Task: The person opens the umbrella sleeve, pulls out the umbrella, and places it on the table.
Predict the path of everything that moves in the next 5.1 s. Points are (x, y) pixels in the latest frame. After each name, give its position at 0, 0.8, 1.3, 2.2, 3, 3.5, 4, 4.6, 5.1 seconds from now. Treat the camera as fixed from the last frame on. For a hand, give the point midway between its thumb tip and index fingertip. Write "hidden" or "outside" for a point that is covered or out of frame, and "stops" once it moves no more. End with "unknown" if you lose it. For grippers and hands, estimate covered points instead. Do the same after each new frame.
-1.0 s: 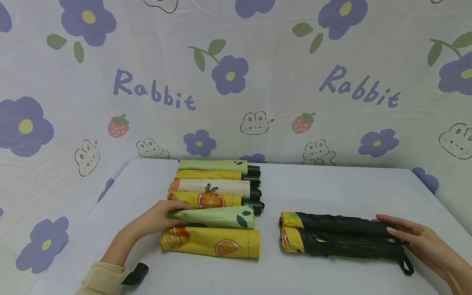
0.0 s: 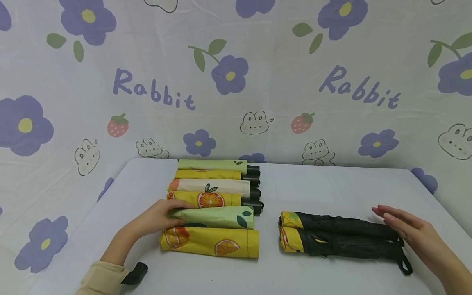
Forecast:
left hand: (200, 209) (200, 201) (201, 194) (199, 192) (198, 195) stops
right hand: (371, 206) (362, 195) (341, 186) (304, 182) (273, 185) (262, 190) (256, 195) (255, 199) (254, 202)

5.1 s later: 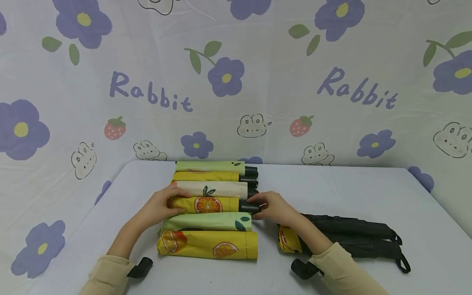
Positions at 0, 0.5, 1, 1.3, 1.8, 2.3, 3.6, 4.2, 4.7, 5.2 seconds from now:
black folded umbrella with green striped tip: (249, 207) (249, 207) (248, 206) (248, 204) (248, 204) (251, 204) (257, 203) (264, 203) (272, 202) (287, 200)
right hand: (252, 204) (252, 204) (252, 201) (252, 197) (257, 194) (264, 193) (281, 191) (294, 189) (305, 187) (318, 186)

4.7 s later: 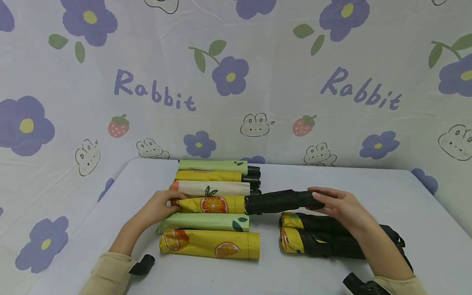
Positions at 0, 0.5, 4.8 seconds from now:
black folded umbrella with green striped tip: (274, 202) (289, 201) (332, 208)
right hand: (307, 187) (320, 186) (365, 196)

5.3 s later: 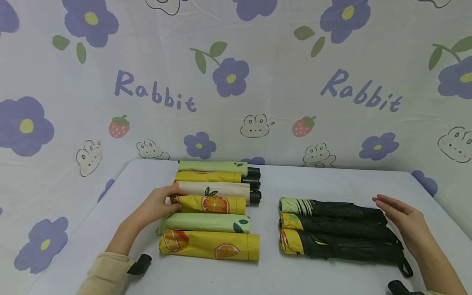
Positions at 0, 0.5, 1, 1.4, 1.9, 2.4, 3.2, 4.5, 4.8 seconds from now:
left hand: (194, 196) (196, 185) (197, 180) (197, 182) (195, 182) (193, 182) (194, 184) stops
right hand: (366, 193) (359, 183) (337, 176) (317, 173) (297, 173) (279, 176) (259, 184) (255, 194) (255, 195)

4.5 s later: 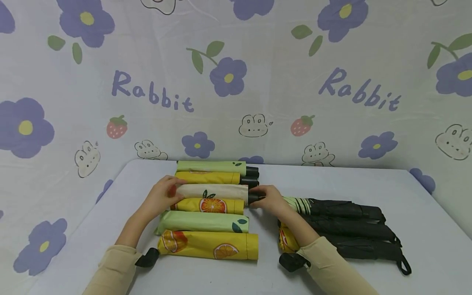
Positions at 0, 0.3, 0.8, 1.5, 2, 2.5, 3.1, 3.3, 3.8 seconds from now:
black folded umbrella with yellow tip: (254, 197) (254, 198) (253, 197) (253, 194) (254, 192) (257, 192) (263, 191) (265, 191) (271, 190)
right hand: (253, 193) (253, 194) (252, 193) (252, 189) (257, 186) (266, 184) (280, 181) (285, 181) (298, 179)

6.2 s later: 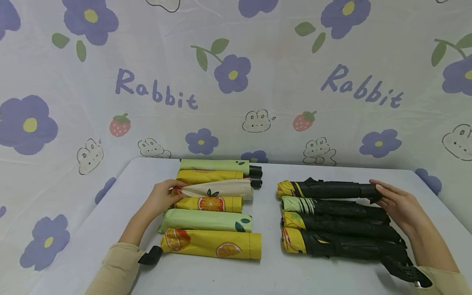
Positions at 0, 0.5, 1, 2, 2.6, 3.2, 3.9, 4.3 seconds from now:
left hand: (194, 187) (195, 186) (195, 186) (195, 185) (196, 184) (196, 175) (195, 156) (198, 158)

